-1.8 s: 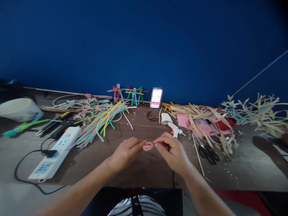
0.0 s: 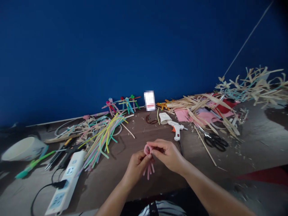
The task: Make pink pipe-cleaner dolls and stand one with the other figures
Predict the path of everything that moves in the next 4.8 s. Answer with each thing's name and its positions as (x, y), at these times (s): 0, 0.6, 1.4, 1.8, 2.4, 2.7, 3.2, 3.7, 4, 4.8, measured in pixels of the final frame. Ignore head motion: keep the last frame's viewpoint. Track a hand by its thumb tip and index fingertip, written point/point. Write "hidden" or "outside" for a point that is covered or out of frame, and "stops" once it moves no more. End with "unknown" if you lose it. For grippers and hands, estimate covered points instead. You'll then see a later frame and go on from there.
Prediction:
pink pipe-cleaner doll: (148, 154) (145, 152) (146, 148) (145, 148) (147, 152) (146, 153) (137, 151) (133, 153) stops
left hand: (152, 155)/(153, 161) (147, 151)/(149, 155) (148, 152)/(151, 148) (148, 152)/(151, 149) (148, 154)/(153, 152) (148, 154)/(153, 156) (137, 147)/(137, 147) (133, 149)/(134, 149) stops
right hand: (152, 150)/(146, 145) (155, 151)/(152, 142) (147, 153)/(146, 159) (147, 154)/(145, 159) (147, 157)/(144, 160) (147, 157)/(148, 166) (153, 163)/(152, 166) (216, 133)/(215, 129) (233, 135)/(234, 134) (242, 136)/(249, 140)

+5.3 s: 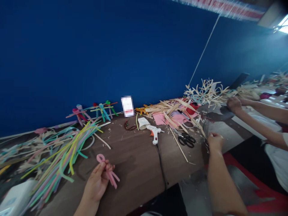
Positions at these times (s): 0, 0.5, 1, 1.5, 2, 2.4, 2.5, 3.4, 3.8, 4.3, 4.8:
pink pipe-cleaner doll: (107, 169) (107, 169) (107, 169) (107, 169) (105, 170) (92, 168) (91, 169) (94, 174) (106, 174) (102, 178) (115, 179)
thin metal wire: hidden hidden hidden (209, 124) (121, 154) (115, 175) (111, 171) (119, 163) (122, 166) (120, 174) (119, 168)
left hand: (107, 162)/(107, 162) (107, 163)/(107, 162) (106, 163)/(107, 162) (106, 162)/(107, 162) (105, 165)/(106, 164) (90, 163)/(93, 163) (89, 164)/(93, 163) (94, 172)/(98, 172) (108, 174)/(110, 173) (103, 175)/(106, 176) (115, 180)/(121, 183)
right hand: (209, 134)/(209, 134) (206, 130)/(208, 133) (200, 132)/(204, 134) (204, 130)/(207, 133) (137, 192)/(135, 189) (141, 184)/(141, 186) (143, 180)/(145, 182) (146, 143)/(144, 140) (133, 156)/(128, 153) (135, 158)/(130, 159) (127, 177)/(123, 187)

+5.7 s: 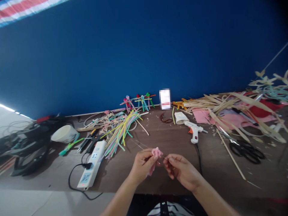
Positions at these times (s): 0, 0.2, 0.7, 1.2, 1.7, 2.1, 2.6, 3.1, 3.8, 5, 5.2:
pink pipe-cleaner doll: (156, 155) (154, 155) (153, 150) (156, 155) (163, 161) (163, 161) (157, 151) (150, 148) (152, 155) stops
thin metal wire: (146, 149) (161, 165) (159, 161) (162, 146) (143, 149) (144, 152) (163, 154) (160, 153) (161, 159) stops
left hand: (157, 156)/(160, 160) (157, 155)/(160, 159) (155, 148)/(158, 150) (158, 156)/(161, 162) (164, 163)/(169, 166) (163, 162)/(167, 166) (158, 152)/(161, 157) (150, 145)/(153, 148) (153, 155)/(158, 158) (154, 158)/(159, 160) (154, 158)/(159, 160)
right hand: (169, 158)/(166, 163) (170, 161)/(170, 170) (167, 172)/(163, 170) (171, 153)/(171, 157) (165, 159)/(170, 166) (166, 159)/(168, 167) (167, 158)/(167, 163) (167, 158)/(167, 163) (168, 163)/(167, 166) stops

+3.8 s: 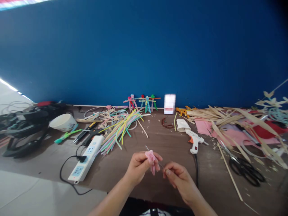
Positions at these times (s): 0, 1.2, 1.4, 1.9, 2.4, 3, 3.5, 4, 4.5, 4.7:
pink pipe-cleaner doll: (152, 159) (153, 160) (153, 161) (155, 161) (155, 160) (154, 157) (154, 154) (156, 151) (152, 141) (153, 141)
thin metal wire: (159, 164) (161, 166) (161, 166) (161, 166) (162, 167) (160, 162) (158, 158) (160, 157) (156, 158) (157, 159)
left hand: (152, 160)/(157, 164) (154, 162)/(158, 166) (154, 163)/(158, 166) (155, 163)/(158, 167) (155, 161)/(158, 166) (155, 156)/(158, 161) (155, 150)/(156, 154) (155, 146)/(156, 149) (152, 136)/(152, 137) (151, 134)/(151, 136)
right hand: (166, 170)/(164, 173) (165, 168)/(164, 173) (164, 168)/(164, 173) (165, 168)/(163, 172) (164, 167)/(164, 172) (161, 161)/(160, 171) (159, 158)/(160, 164) (158, 156)/(159, 163) (157, 163)/(159, 168) (158, 163)/(161, 167)

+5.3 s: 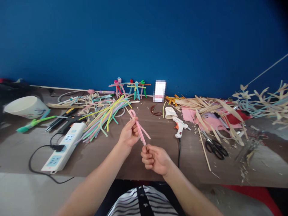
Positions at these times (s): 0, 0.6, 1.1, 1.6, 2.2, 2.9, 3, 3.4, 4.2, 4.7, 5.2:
right hand: (147, 145)/(147, 151) (146, 148)/(151, 155) (148, 151)/(150, 158) (148, 153)/(149, 160) (146, 158)/(148, 164) (146, 154)/(146, 162) (146, 153)/(146, 162) (144, 153)/(147, 162) (143, 156)/(146, 165) (143, 155)/(143, 163) (143, 147)/(140, 150)

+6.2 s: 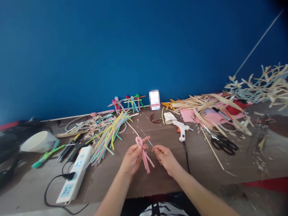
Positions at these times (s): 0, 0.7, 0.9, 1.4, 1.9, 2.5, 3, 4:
pink pipe-cleaner doll: (143, 151) (134, 146) (135, 146) (140, 150) (148, 144) (151, 138) (153, 137) (154, 137)
thin metal wire: (148, 140) (147, 149) (148, 149) (147, 151) (152, 139) (155, 134) (155, 130) hidden
left hand: (143, 147)/(144, 149) (134, 142)/(135, 142) (135, 143)/(136, 142) (141, 146)/(142, 145) (149, 140)/(151, 140) (152, 137)/(154, 139) (153, 138)/(155, 141) (154, 138)/(156, 141)
right hand: (154, 148)/(152, 152) (161, 152)/(157, 159) (159, 154)/(157, 161) (152, 152)/(150, 156) (154, 140)/(152, 144) (160, 134)/(156, 135) (160, 134)/(158, 137) (156, 137)/(152, 131)

